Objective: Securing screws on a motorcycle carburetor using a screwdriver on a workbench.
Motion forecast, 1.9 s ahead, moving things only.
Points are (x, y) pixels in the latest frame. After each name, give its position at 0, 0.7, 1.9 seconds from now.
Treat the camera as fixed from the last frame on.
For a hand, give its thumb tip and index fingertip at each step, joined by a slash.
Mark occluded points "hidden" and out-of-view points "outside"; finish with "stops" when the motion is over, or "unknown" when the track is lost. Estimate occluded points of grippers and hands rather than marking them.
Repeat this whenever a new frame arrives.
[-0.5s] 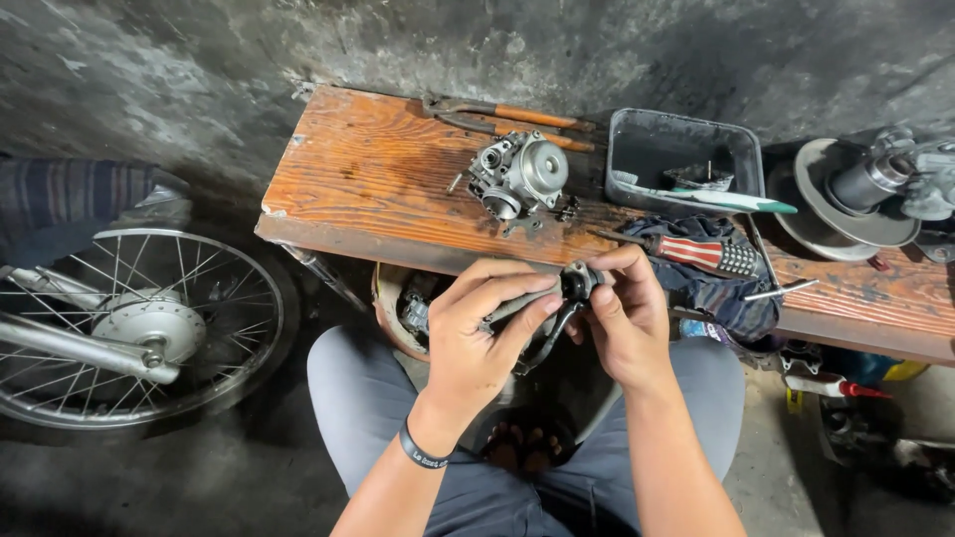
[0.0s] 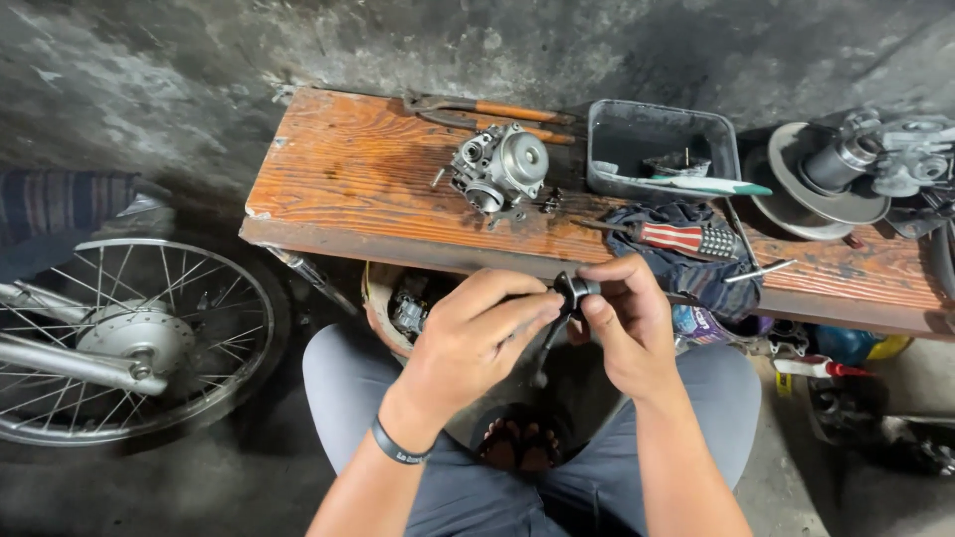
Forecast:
small black and metal carburetor part: (573, 288) (559, 305) (570, 281)
grey cleaning rag: (537, 340) (507, 347) (527, 314)
left hand: (546, 304)/(562, 293) (532, 301)/(535, 290) (554, 292)/(551, 282)
right hand: (588, 295)/(587, 276) (573, 312)/(579, 291) (586, 279)/(572, 266)

